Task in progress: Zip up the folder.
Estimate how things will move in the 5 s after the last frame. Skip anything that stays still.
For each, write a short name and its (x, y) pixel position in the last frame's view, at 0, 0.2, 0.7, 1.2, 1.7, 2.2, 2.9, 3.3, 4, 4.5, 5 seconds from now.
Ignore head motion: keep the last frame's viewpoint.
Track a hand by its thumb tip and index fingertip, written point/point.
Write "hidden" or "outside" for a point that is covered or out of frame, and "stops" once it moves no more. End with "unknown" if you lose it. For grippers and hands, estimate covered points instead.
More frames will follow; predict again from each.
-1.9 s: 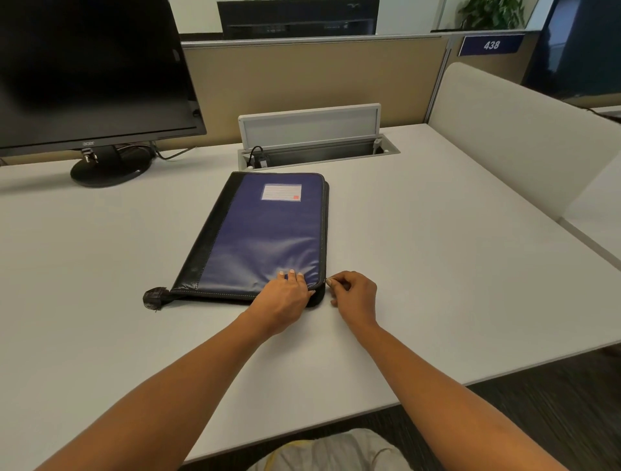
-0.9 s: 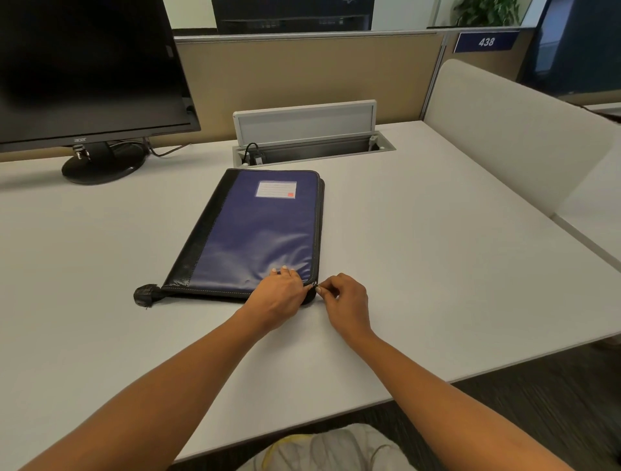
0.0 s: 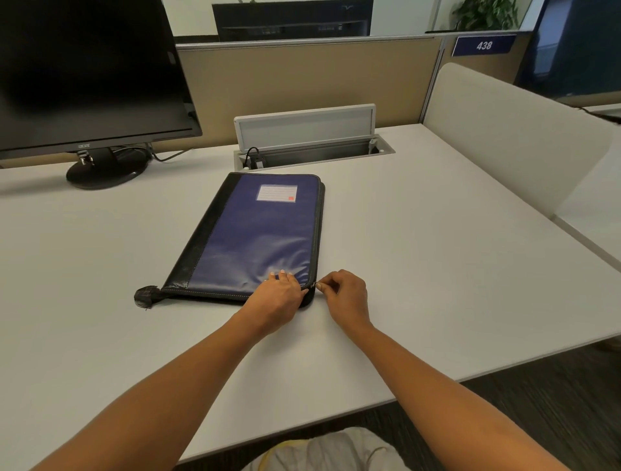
blue and black zip folder: (254, 234) (254, 234) (250, 233) (230, 196) (187, 178) (175, 186) (165, 184) (175, 190) (189, 187) (203, 202) (198, 211)
left hand: (295, 291)/(288, 268) (296, 291)/(289, 269) (300, 277)/(279, 269) (220, 208)/(232, 209) (147, 189)/(182, 210) (123, 186)/(170, 203) (110, 184)/(156, 208) (110, 190)/(156, 216) (104, 202)/(143, 197) (154, 221)/(168, 212) (226, 209)/(217, 213)
right hand: (320, 280)/(320, 282) (320, 279)/(321, 280) (310, 279)/(307, 280) (245, 211)/(244, 212) (162, 206)/(166, 204) (172, 161)/(179, 167) (148, 172)/(157, 179) (181, 164)/(187, 171) (242, 135)/(249, 140) (241, 156)/(246, 160) (233, 202)/(237, 208)

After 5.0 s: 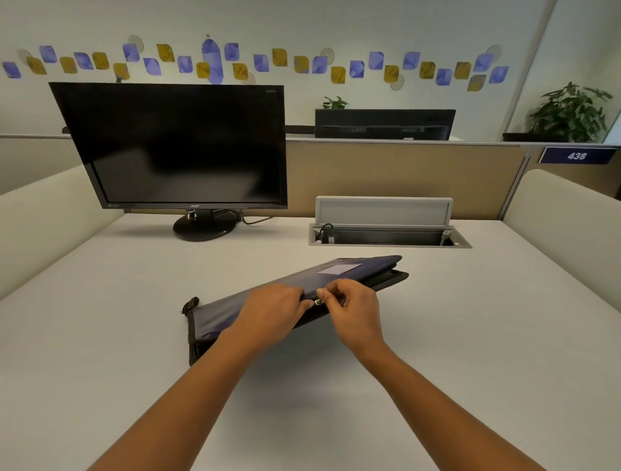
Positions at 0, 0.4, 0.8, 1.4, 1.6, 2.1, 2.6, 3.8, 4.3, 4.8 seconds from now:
blue and black zip folder: (286, 288) (289, 295) (274, 304) (256, 315) (243, 313) (229, 313) (225, 306) (253, 275) stops
left hand: (311, 291)/(300, 291) (311, 298)/(302, 300) (286, 311)/(274, 323) (339, 306)/(333, 293) (361, 292)/(355, 285) (340, 294)/(330, 302) (335, 282)/(327, 276) (295, 262)/(290, 262) (281, 265)/(283, 268) (290, 271)/(289, 269)
right hand: (320, 287)/(321, 292) (344, 293)/(342, 300) (399, 286)/(397, 293) (385, 294)/(381, 303) (373, 295)/(368, 304) (374, 290)/(369, 297) (366, 273)/(358, 277) (347, 229)/(343, 235) (364, 224)/(363, 230) (364, 234)/(360, 234)

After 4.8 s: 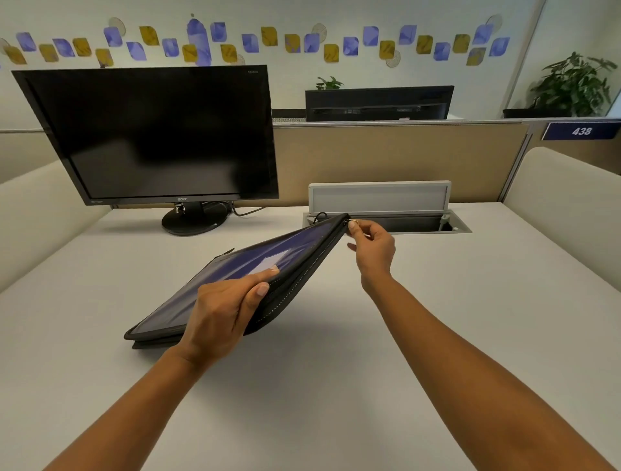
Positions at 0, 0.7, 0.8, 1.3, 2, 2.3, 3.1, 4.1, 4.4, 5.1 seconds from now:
blue and black zip folder: (238, 275) (262, 305) (265, 307) (287, 324) (308, 351) (310, 336) (313, 324) (315, 321) (314, 317) (317, 314)
left hand: (268, 272)/(271, 267) (357, 336)/(347, 310) (354, 349)/(350, 313) (284, 328)/(280, 305) (270, 300)/(264, 301) (261, 298)/(261, 298) (257, 311)/(257, 302) (304, 368)/(286, 322) (307, 361)/(287, 320) (302, 346)/(286, 315)
right hand: (354, 223)/(350, 223) (354, 314)/(333, 309) (353, 329)/(349, 315) (392, 335)/(381, 320) (412, 271)/(407, 265) (406, 253)/(395, 260) (362, 317)/(370, 307) (317, 371)/(332, 328) (325, 360)/(334, 322) (324, 341)/(337, 315)

